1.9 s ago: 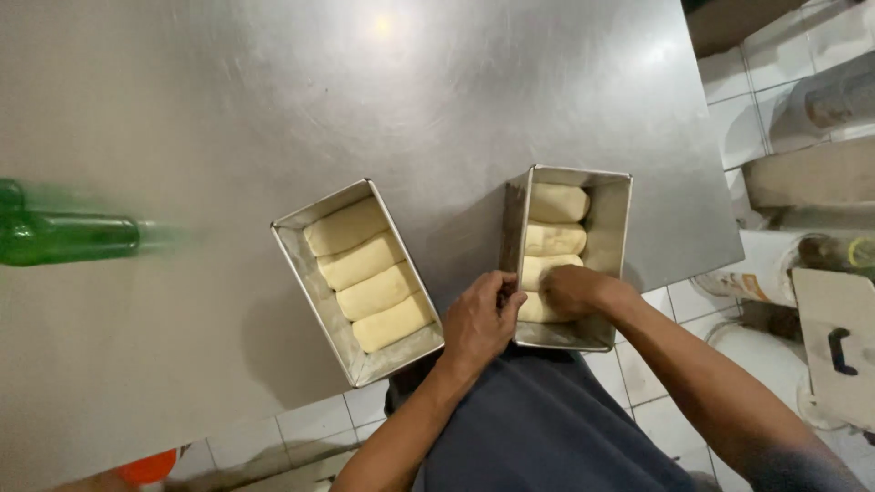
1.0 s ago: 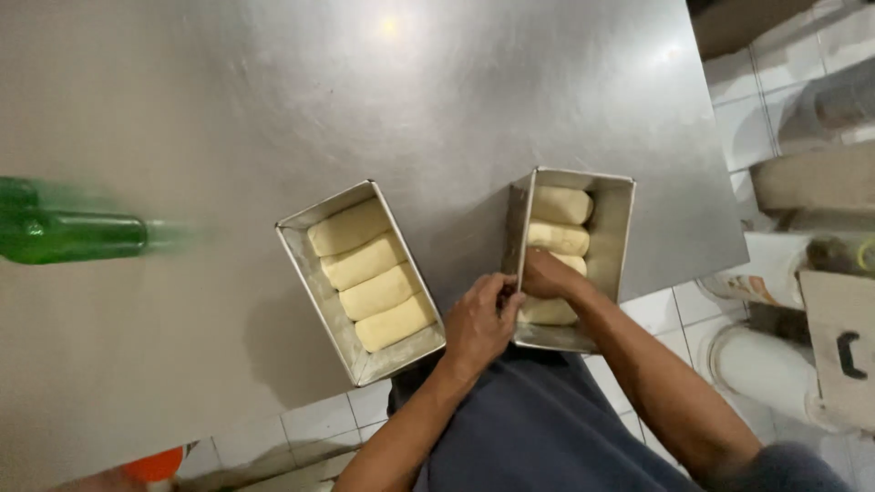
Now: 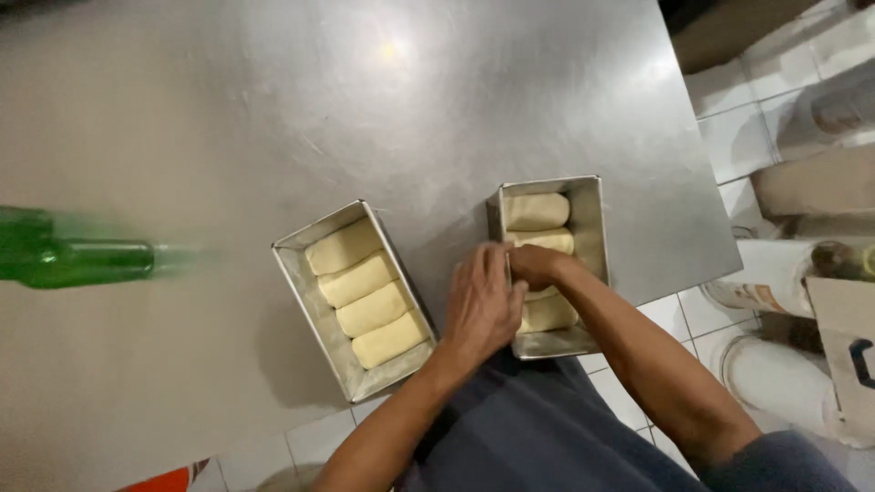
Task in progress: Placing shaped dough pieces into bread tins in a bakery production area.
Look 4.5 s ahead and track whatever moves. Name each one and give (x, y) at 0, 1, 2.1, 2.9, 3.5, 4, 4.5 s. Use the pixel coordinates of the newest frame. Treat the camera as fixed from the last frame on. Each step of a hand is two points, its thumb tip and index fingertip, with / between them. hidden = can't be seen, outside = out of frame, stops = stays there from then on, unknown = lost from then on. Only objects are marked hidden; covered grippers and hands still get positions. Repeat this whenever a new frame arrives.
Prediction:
metal loaf tin with dough rolls: (551, 267) (571, 269) (572, 262) (567, 255) (565, 260) stops
left hand: (523, 287)/(511, 253) (526, 280)/(519, 268) (528, 280)/(518, 269) (521, 277)/(513, 267) (524, 280)/(516, 271) stops
right hand: (511, 286)/(512, 280) (542, 238)/(545, 247) (526, 285)/(530, 287) (515, 309)/(503, 297) (528, 245)/(527, 240) (542, 235)/(545, 229) (551, 239)/(561, 237)

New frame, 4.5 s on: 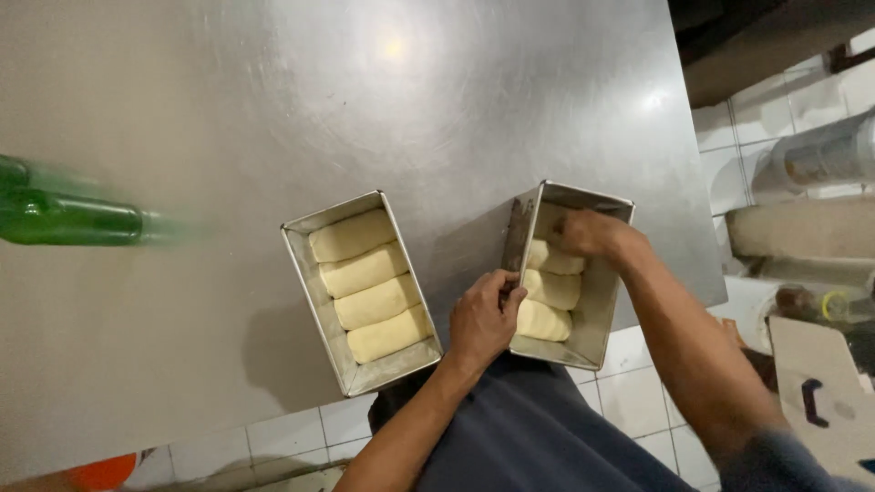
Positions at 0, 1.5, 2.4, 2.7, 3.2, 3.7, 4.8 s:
metal loaf tin with dough rolls: (567, 275) (573, 277) (573, 284) (580, 285) (578, 282) (576, 278) (597, 279)
left hand: (525, 289)/(516, 282) (527, 289)/(519, 280) (527, 298)/(520, 290) (531, 295)/(523, 288) (528, 290)/(520, 284) (529, 287)/(520, 281) (545, 286)/(536, 279)
right hand: (551, 249)/(560, 248) (506, 320)/(496, 311) (537, 238)/(538, 237) (541, 254)/(539, 250) (559, 264)/(562, 266) (547, 334)/(555, 333) (541, 246)/(541, 242)

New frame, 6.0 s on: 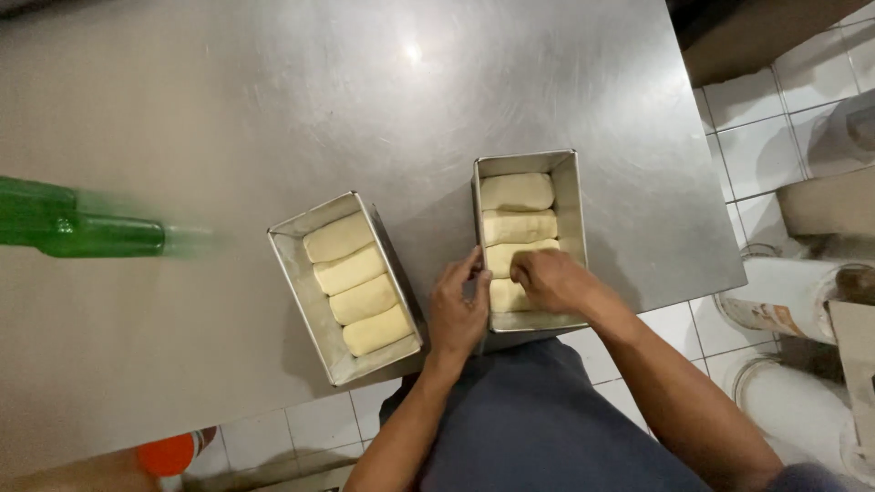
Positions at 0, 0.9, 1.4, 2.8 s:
left hand: (485, 268)/(474, 242) (491, 290)/(488, 266) (493, 273)/(487, 246) (494, 305)/(473, 284)
right hand: (514, 272)/(521, 277) (495, 217)/(497, 217) (525, 289)/(532, 286) (495, 211)/(495, 210)

